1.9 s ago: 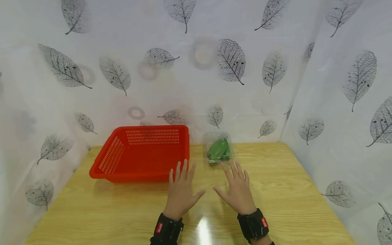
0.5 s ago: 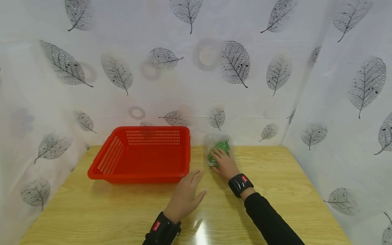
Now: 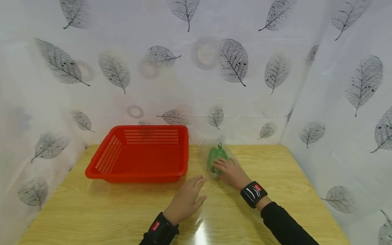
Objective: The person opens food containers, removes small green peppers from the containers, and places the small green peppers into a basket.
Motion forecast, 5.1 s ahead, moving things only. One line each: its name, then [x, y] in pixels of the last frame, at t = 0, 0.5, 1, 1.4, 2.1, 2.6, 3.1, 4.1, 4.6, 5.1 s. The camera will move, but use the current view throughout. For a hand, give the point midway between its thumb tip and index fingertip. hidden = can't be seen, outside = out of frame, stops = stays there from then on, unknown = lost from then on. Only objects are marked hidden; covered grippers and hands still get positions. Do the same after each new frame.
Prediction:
clear plastic clamshell container: [218, 160] [225, 176] [225, 176] [217, 182] [208, 191] [211, 199] [212, 198] [214, 198] [217, 195] [218, 195]
small green pepper: [221, 156] [228, 171] [229, 173] [220, 178] [212, 188] [215, 195] [216, 192] [218, 194] [222, 196] [224, 195]
left hand: [207, 189] [211, 184] [213, 178] [203, 195] [194, 207] [199, 216] [202, 213] [190, 209] [191, 213] [195, 219]
right hand: [216, 171] [233, 190] [231, 191] [224, 195] [218, 205] [222, 215] [207, 216] [201, 217] [193, 214] [198, 216]

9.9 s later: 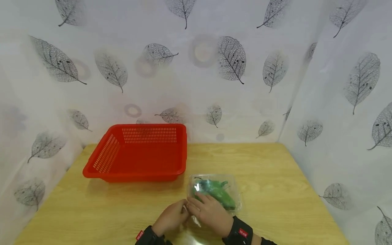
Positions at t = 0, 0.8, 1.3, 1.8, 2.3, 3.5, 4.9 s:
left hand: [191, 212] [194, 205] [194, 209] [196, 208] [196, 205] [193, 209] [193, 209]
right hand: [190, 208] [191, 205] [201, 202] [215, 201] [224, 198] [225, 196] [228, 167]

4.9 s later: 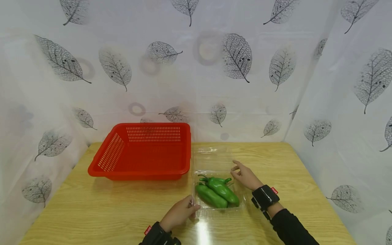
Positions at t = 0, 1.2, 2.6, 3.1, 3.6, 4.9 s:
left hand: [197, 209] [195, 206] [228, 195] stops
right hand: [232, 167] [230, 210] stops

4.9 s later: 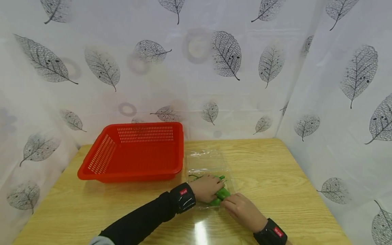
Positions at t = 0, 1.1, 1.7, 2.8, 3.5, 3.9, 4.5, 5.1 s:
small green pepper: [216, 189] [215, 189] [213, 182] [162, 128] [159, 135] [162, 138] [163, 143] [164, 145]
left hand: [220, 193] [221, 192] [217, 184] [166, 129] [162, 137] [165, 141] [166, 145] [166, 146]

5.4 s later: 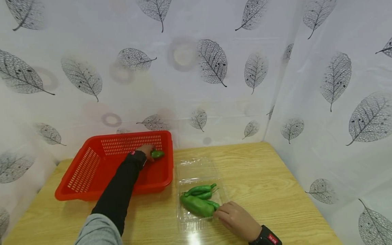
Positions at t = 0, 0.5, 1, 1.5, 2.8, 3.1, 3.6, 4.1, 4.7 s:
left hand: [155, 156] [155, 157] [154, 157] [153, 156] [153, 152] [163, 159] [188, 173] [202, 192] [202, 191]

